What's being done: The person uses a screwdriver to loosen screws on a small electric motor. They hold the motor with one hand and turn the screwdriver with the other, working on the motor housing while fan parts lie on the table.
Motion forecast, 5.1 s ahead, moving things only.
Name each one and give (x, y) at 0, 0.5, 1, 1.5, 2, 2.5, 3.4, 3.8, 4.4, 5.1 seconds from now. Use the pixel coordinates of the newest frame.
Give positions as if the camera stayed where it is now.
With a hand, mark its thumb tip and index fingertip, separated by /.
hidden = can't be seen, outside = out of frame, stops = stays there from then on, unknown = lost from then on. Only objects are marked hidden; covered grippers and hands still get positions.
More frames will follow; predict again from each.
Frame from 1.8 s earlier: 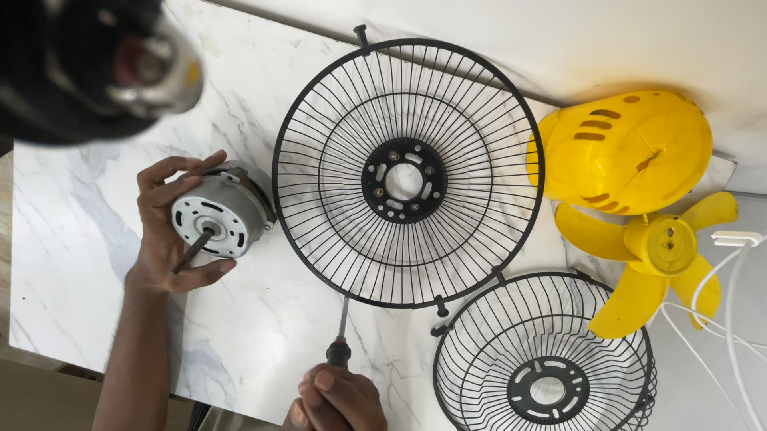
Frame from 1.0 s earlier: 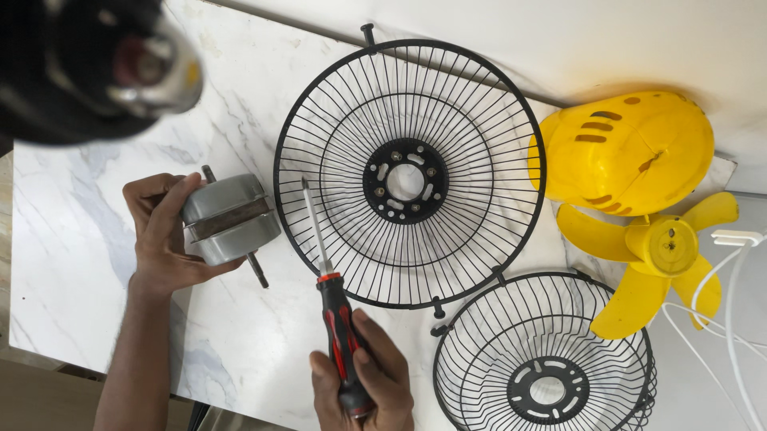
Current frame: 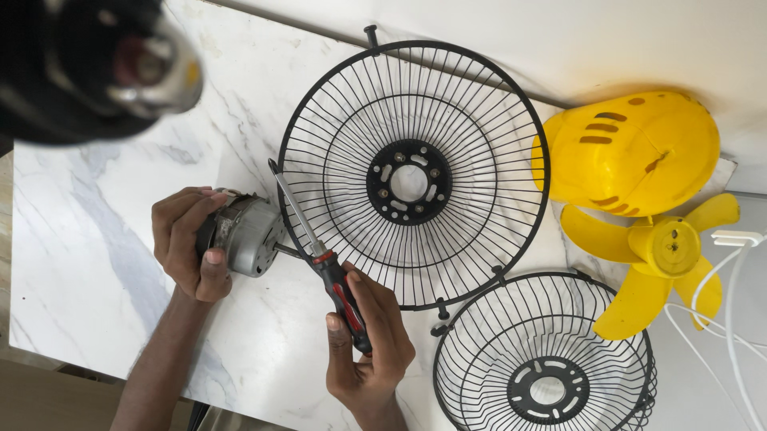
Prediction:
grey electric motor: (244, 235) (244, 237) (247, 242) (254, 244) (254, 248) (247, 249) stops
red and black screwdriver: (328, 266) (331, 287) (326, 285) (333, 290) (334, 288) (326, 298) (328, 306) (340, 292) (340, 287) (340, 294)
black wire fan grille: (409, 182) (415, 184) (415, 184) (415, 184) (415, 184) (415, 184) (415, 184) (415, 184) (415, 184) (416, 202)
left hand: (211, 246)/(217, 199) (218, 228)/(230, 200) (220, 232)/(238, 212) (232, 234)/(251, 217) (231, 239)/(250, 220) (223, 241)/(226, 212) (230, 234)/(235, 224) stops
right hand: (332, 311)/(355, 276) (338, 317)/(353, 285) (337, 310)/(348, 282) (344, 314)/(357, 286) (354, 308)/(351, 282) (330, 320)/(353, 299) (333, 357)/(365, 321) (374, 317)/(389, 303) (362, 317)/(379, 297) (362, 305)/(379, 294)

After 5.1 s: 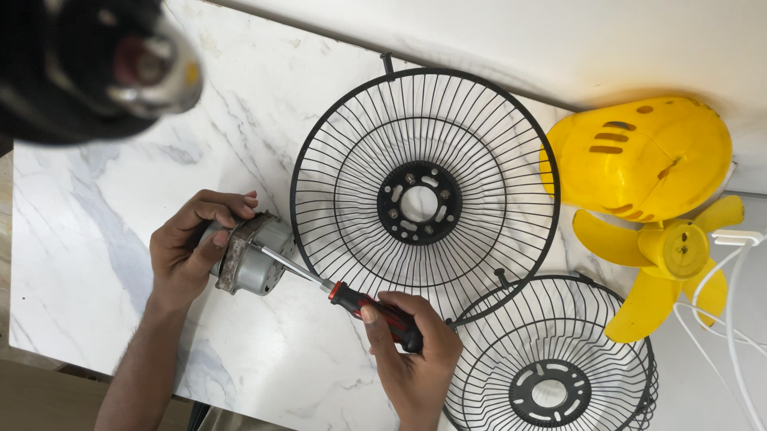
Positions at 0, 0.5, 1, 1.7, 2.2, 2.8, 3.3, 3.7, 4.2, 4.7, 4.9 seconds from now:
grey electric motor: (251, 254) (250, 254) (249, 253) (250, 253) (251, 253) (256, 292) (262, 285) (270, 284) (277, 279) (278, 289) (276, 288)
red and black screwdriver: (343, 295) (346, 288) (344, 290) (343, 293) (348, 281) (348, 323) (353, 323) (363, 326) (367, 320) (376, 325) (366, 329)
left hand: (229, 232)/(233, 224) (230, 234)/(234, 226) (227, 232)/(233, 226) (230, 234)/(234, 226) (229, 233)/(234, 227) (233, 275)/(237, 269) (237, 268)/(241, 261) (250, 267)/(255, 260) (254, 259)/(262, 254) (260, 276)/(266, 268) (251, 269)/(262, 263)
right hand: (365, 305)/(381, 294) (396, 296)/(402, 278) (367, 325)/(403, 302) (382, 317)/(397, 298) (382, 304)/(402, 279) (378, 352)/(401, 338) (386, 353)/(404, 341) (400, 352)/(423, 336) (407, 348)/(427, 333) (415, 348)/(441, 336) (412, 346)/(431, 333)

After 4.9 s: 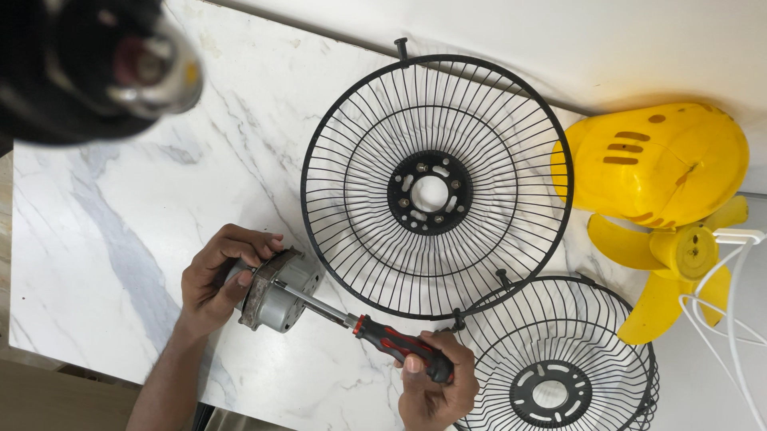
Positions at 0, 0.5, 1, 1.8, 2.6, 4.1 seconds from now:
right hand: (412, 345)/(431, 331) (410, 346)/(441, 328) (404, 353)/(434, 340) (401, 379)/(426, 357) (408, 358)/(432, 349) (427, 360)/(446, 333)

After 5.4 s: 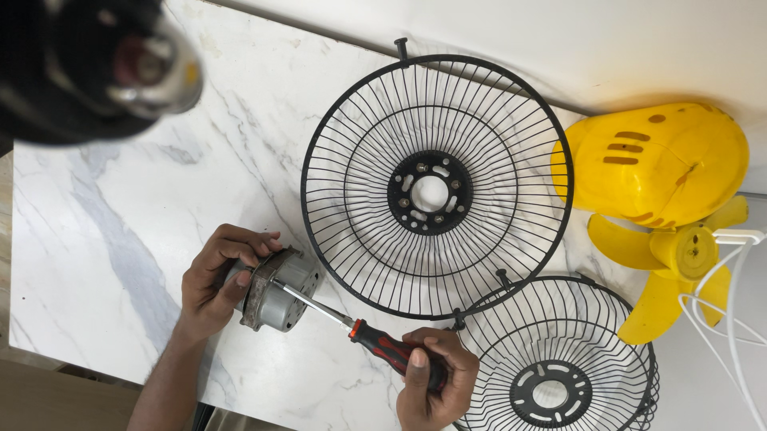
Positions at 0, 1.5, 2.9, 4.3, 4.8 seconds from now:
right hand: (421, 344)/(437, 336) (421, 349)/(444, 332) (405, 354)/(436, 338) (422, 359)/(437, 343) (426, 349)/(445, 327)

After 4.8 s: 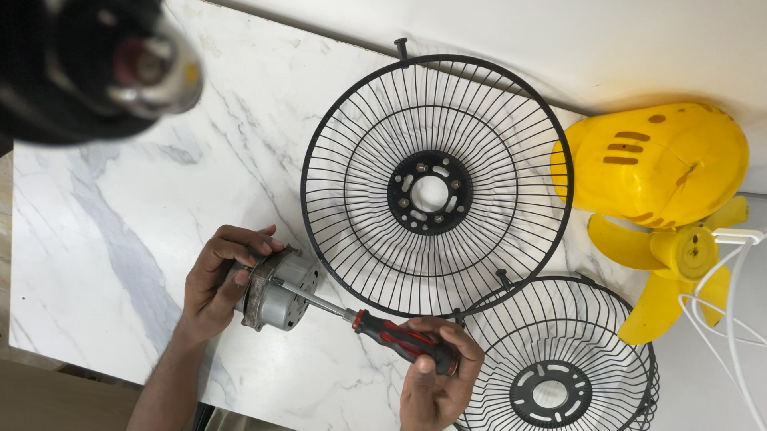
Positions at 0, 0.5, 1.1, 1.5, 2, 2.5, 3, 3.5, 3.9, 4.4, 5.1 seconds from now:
red and black screwdriver: (364, 322) (364, 321) (365, 322) (363, 326) (363, 326) (362, 329) (366, 321) (365, 322) (366, 328) (357, 335) (365, 339)
right hand: (426, 349)/(445, 327) (428, 347)/(442, 327) (413, 348)/(444, 331) (423, 354)/(438, 334) (414, 367)/(425, 353) (440, 367)/(451, 337) (412, 361)/(439, 339) (420, 364)/(428, 359) (437, 385)/(437, 343) (400, 373)/(425, 351) (421, 369)/(445, 363)

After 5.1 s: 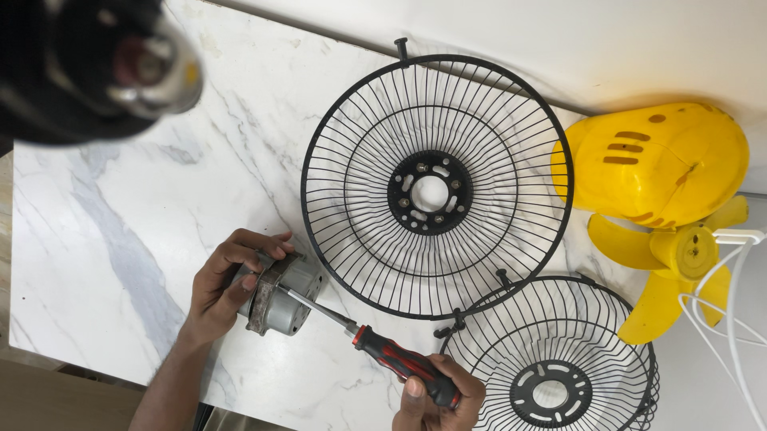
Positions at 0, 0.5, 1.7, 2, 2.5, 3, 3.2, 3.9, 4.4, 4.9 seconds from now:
right hand: (421, 368)/(445, 363) (410, 371)/(434, 356) (417, 368)/(436, 358) (439, 373)/(449, 338) (413, 357)/(436, 339) (413, 369)/(441, 358) (414, 369)/(436, 355) (412, 367)/(442, 361) (453, 385)/(456, 349) (439, 370)/(451, 355)

